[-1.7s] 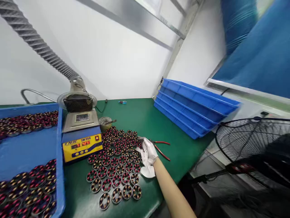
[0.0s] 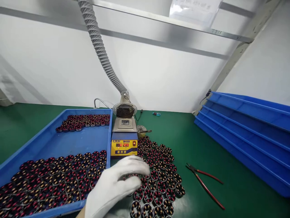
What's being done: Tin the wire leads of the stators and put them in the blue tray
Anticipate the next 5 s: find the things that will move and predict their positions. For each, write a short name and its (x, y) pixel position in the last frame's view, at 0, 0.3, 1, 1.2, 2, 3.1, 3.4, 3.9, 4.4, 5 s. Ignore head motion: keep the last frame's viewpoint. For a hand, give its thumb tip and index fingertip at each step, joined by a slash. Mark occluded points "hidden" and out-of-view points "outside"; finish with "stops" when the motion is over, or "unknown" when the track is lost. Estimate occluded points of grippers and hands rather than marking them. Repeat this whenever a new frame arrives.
copper-wound ring stator: (135, 210) (133, 190) (128, 141) (124, 136) (116, 145) (111, 140) (112, 136) (115, 137) (109, 141) (118, 137)
left hand: (137, 179)/(144, 172) (119, 173)/(123, 173) (124, 160)/(127, 134) (123, 144)/(126, 126) (123, 146)/(124, 139) (108, 145)/(114, 135) (114, 141)/(118, 130) (106, 142)/(113, 128) (98, 132)/(101, 133) (106, 144)/(108, 124)

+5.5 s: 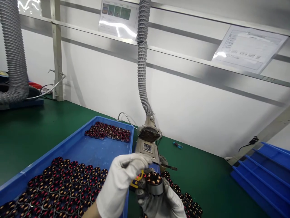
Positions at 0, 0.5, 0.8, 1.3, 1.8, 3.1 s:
left hand: (143, 165)/(147, 167) (139, 173)/(146, 171) (144, 180)/(156, 186) (149, 164)/(153, 166) (144, 171)/(145, 160) (151, 167)/(152, 163)
right hand: (165, 181)/(148, 168) (167, 184)/(152, 169) (164, 184)/(153, 168) (149, 182)/(154, 181) (150, 188)/(160, 184) (146, 187)/(156, 185)

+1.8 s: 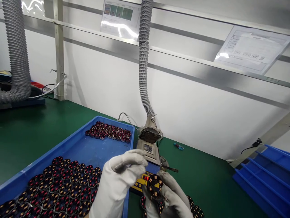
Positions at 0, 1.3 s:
left hand: (145, 173)/(146, 162) (152, 169)/(154, 165)

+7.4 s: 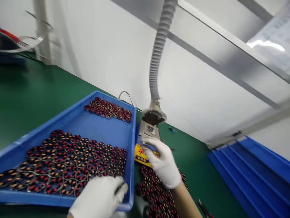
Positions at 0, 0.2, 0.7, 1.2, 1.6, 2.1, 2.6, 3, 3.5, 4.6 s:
copper-wound ring stator: hidden hidden outside (180, 217) (189, 170) (179, 165) (175, 164) (184, 174) (183, 177) (169, 160)
left hand: (123, 184)/(122, 188) (115, 187)/(123, 185) (103, 184)/(118, 182) (115, 186)/(127, 183) (188, 176)/(200, 164) (180, 169)/(181, 155) (167, 162)/(180, 158) (195, 183)/(186, 162) (189, 175)/(188, 167) (161, 161)/(171, 148)
right hand: (144, 146)/(140, 141) (192, 202)/(186, 193) outside unknown

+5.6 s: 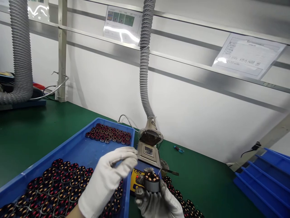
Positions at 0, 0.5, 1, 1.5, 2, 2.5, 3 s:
copper-wound ring stator: (152, 182) (147, 187) (149, 185) (152, 178) (151, 183) (147, 186) (141, 191)
left hand: (136, 168)/(141, 162) (140, 173)/(144, 173) (135, 177)/(143, 177) (137, 182)/(143, 182) (140, 165)/(142, 159) (142, 172)/(145, 160) (145, 172)/(148, 170)
right hand: (156, 182)/(148, 173) (156, 184)/(147, 177) (159, 188)/(147, 171) (150, 182)/(154, 169) (145, 183)/(158, 184) (144, 187)/(151, 187) (139, 191)/(145, 187)

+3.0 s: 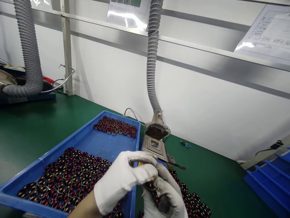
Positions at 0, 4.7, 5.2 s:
copper-wound ring stator: (150, 183) (160, 145) (115, 142)
right hand: (148, 183)/(155, 180) (157, 140)/(158, 141) (112, 139)/(114, 139)

